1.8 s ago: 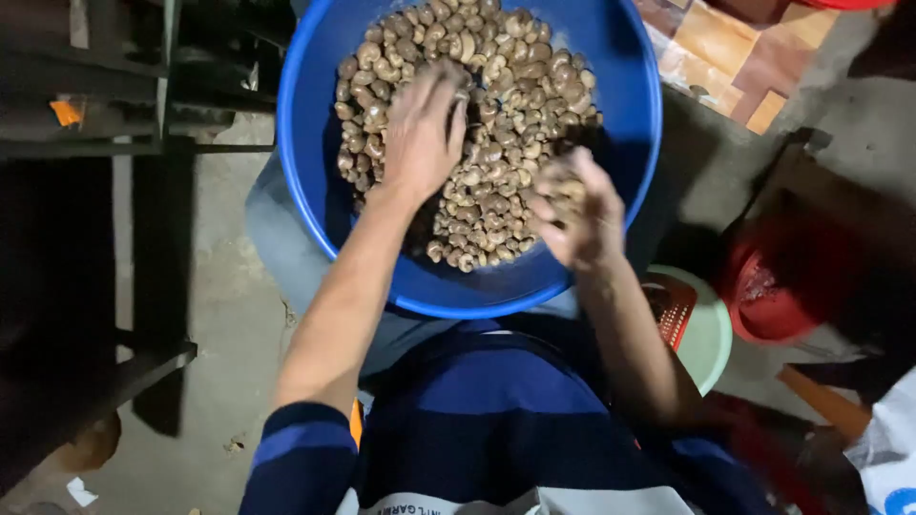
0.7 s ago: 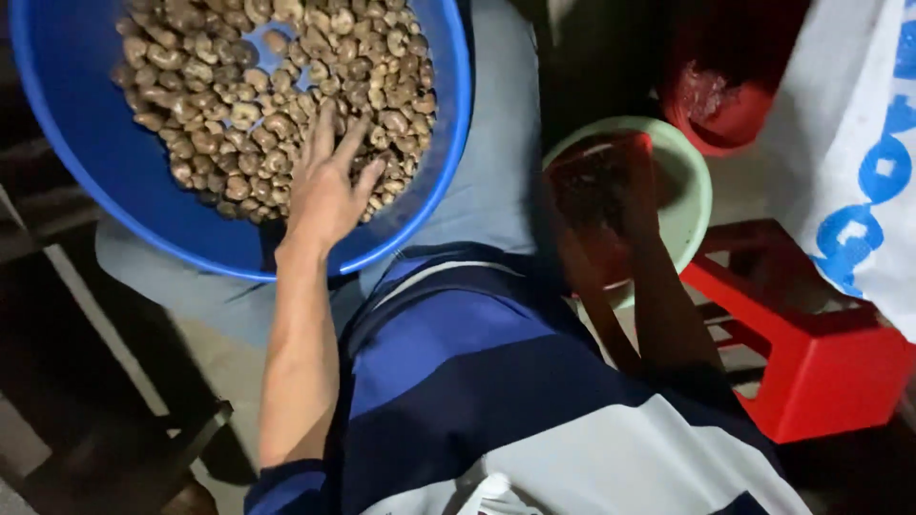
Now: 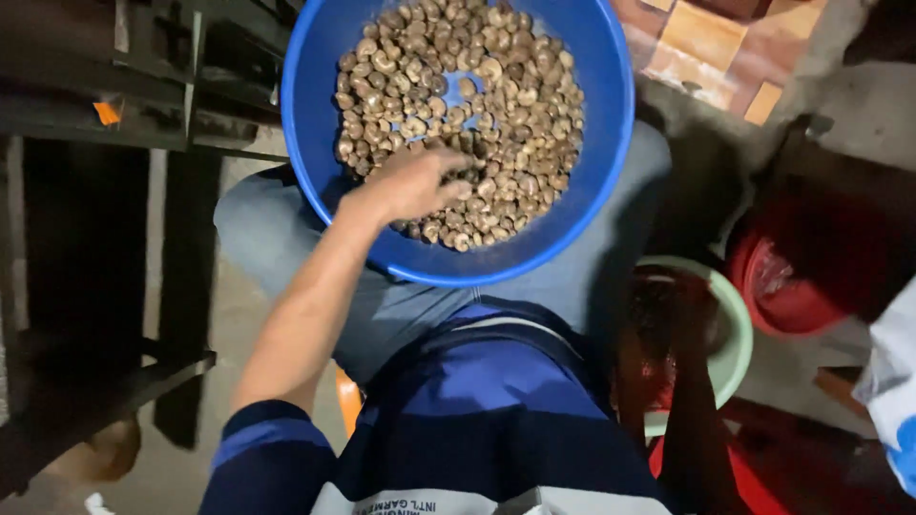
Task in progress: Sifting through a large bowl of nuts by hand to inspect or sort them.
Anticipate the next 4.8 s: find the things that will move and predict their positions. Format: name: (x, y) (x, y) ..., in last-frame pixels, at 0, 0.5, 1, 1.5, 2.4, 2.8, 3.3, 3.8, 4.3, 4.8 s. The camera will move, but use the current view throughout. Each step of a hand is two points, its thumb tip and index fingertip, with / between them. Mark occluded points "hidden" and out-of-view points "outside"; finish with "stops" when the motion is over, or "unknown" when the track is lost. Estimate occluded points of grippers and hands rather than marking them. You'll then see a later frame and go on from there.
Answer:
pile of cashew nuts: (461, 122) (441, 121) (445, 117) (449, 118) (433, 119) (428, 121) (437, 121) (427, 121) (444, 124) (456, 122)
left hand: (468, 183)/(469, 164) (429, 150)/(425, 123) (424, 157)/(419, 105) (405, 162)/(422, 156) (369, 138)/(376, 137) (426, 195)/(436, 188) (476, 219)/(475, 224) (432, 178)/(439, 187) (399, 135)/(401, 140) (417, 132)/(410, 135)
right hand: (687, 274)/(680, 272) (453, 114)/(466, 51) (445, 110)/(460, 54) (439, 128)/(423, 73) (429, 39)/(431, 28) (430, 70)/(435, 84) (393, 130)/(394, 123) (451, 99)/(446, 94) (469, 134)/(481, 123) (491, 172)/(491, 153)

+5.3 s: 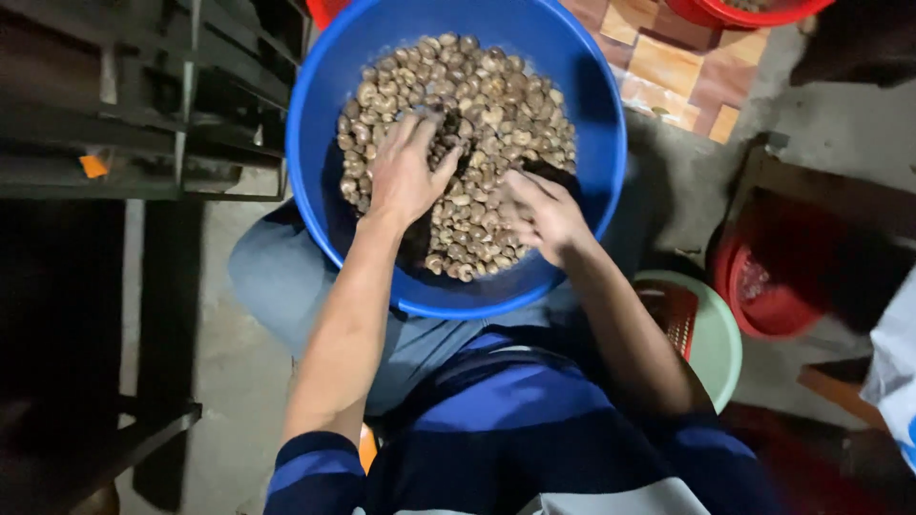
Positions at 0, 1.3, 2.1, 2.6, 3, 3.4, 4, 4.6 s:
pile of cashew nuts: (458, 152) (448, 143) (424, 157) (450, 148) (449, 151) (469, 152) (466, 152) (455, 147)
handful of cashew nuts: hidden hidden hidden hidden hidden (366, 100) (348, 90) (341, 80)
left hand: (455, 150)/(441, 119) (353, 121)/(354, 72) (359, 77)/(354, 70) (387, 109)/(373, 100) (401, 134)/(387, 135) (401, 94)/(399, 96) (328, 57)/(353, 56) (332, 53)/(340, 40)
right hand: (510, 173)/(501, 182) (628, 302)/(620, 285) (477, 196)/(474, 165) (422, 231)/(421, 172) (449, 147)/(467, 86) (449, 136)/(473, 79) (442, 48)/(441, 34) (455, 56)/(443, 42)

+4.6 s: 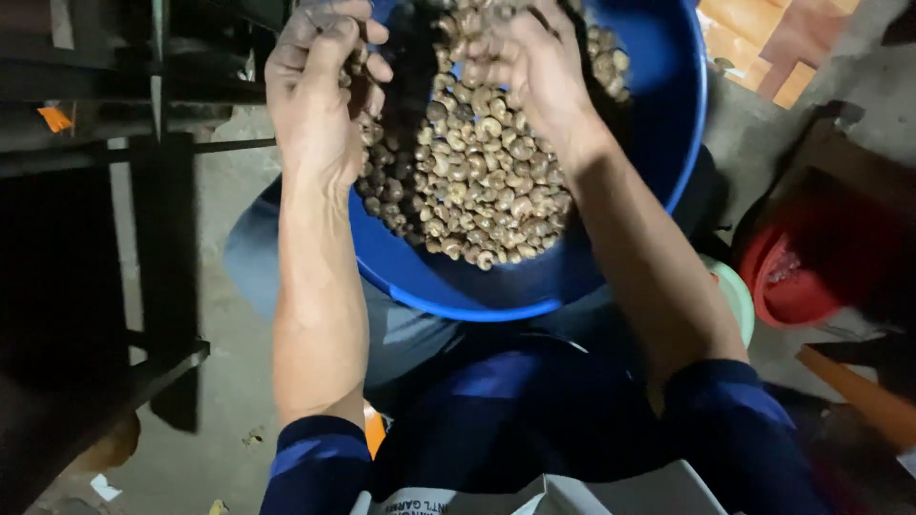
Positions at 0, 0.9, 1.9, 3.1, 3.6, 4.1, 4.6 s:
pile of cashew nuts: (487, 136) (450, 114) (453, 128) (473, 117) (472, 111) (471, 109) (451, 134)
handful of cashew nuts: hidden (517, 150) (475, 162) hidden (473, 118) (448, 138) hidden
left hand: (343, 29)/(353, 12) (474, 149)/(433, 103) (341, 104)/(337, 78) (214, 148)/(230, 136) (352, 136)/(355, 144) (354, 131)/(363, 143) (374, 171)/(378, 181)
right hand: (495, 23)/(481, 1) (523, 104)/(514, 107) (457, 150)/(448, 146) (359, 115)/(373, 121) (452, 104)/(447, 101) (431, 128)/(425, 118) (363, 117)/(370, 97)

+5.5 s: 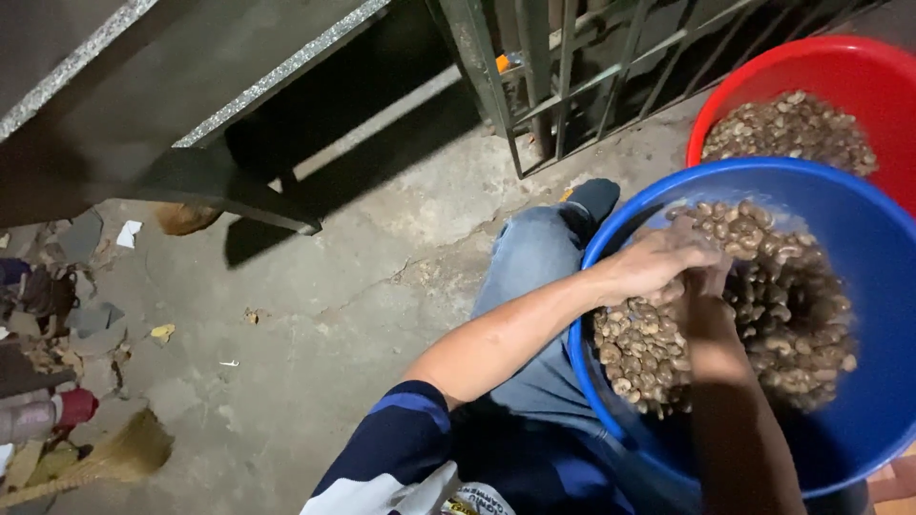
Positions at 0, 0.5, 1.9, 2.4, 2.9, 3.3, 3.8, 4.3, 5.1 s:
pile of cashew nuts: (723, 308) (755, 305) (755, 344) (743, 341) (734, 336) (730, 336) (725, 331) (716, 332) (759, 369)
handful of cashew nuts: hidden (692, 333) (843, 480) hidden hidden hidden hidden hidden hidden
left hand: (714, 250)/(712, 265) (709, 256)/(721, 254) (651, 258)/(656, 261) (668, 245)/(666, 243) (647, 252)/(639, 254) (668, 297)/(675, 282) (642, 276)/(643, 264) (655, 300)/(680, 284) (730, 265)/(730, 267)
right hand: (662, 237)/(659, 247) (721, 305)/(700, 294) (887, 481)/(859, 476) outside outside outside outside outside outside

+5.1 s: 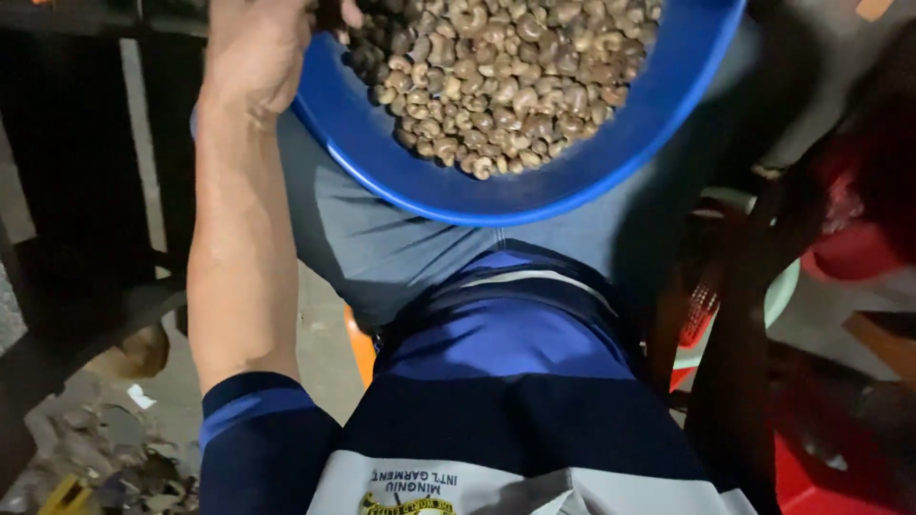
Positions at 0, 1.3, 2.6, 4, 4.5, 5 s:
pile of cashew nuts: (501, 69) (483, 48) (466, 30) (471, 35) (464, 38) (476, 32)
handful of cashew nuts: hidden hidden (537, 50) hidden (545, 4) hidden
left hand: outside (418, 82)/(424, 84) (435, 99)/(444, 60) (424, 43)/(433, 12) (425, 53)/(419, 26) outside
right hand: (765, 190)/(790, 164) (523, 101)/(504, 43) (540, 35)/(525, 14) (493, 68)/(500, 40) outside (456, 56)/(456, 39)

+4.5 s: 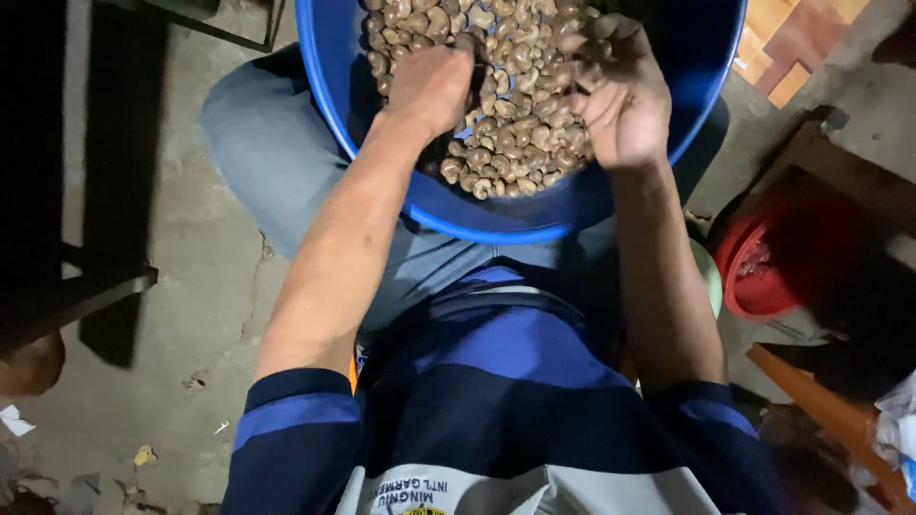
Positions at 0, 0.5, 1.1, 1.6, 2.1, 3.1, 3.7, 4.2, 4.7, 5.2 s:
pile of cashew nuts: (504, 79) (524, 77) (516, 77) (509, 83) (509, 82) (494, 83) (513, 89) (513, 87) (505, 90) (502, 91)
handful of cashew nuts: (593, 64) hidden hidden (536, 104) (522, 120) hidden hidden hidden hidden (571, 116)
left hand: (452, 84)/(449, 59) (465, 28)/(460, 40) (393, 7)/(410, 26) (407, 104)/(402, 112) (419, 114)/(422, 122) (418, 115)/(416, 119) (465, 76)/(461, 80) (455, 33)/(454, 64) (432, 109)/(433, 103) (468, 131)/(456, 141)
right hand: (607, 54)/(600, 31) (491, 93)/(490, 77) (483, 120)/(469, 85) (532, 70)/(509, 52) (503, 85)/(501, 103) (487, 106)/(491, 95) (482, 142)/(492, 136) (477, 146)/(467, 135) (491, 127)/(494, 127) (579, 59)/(561, 103)

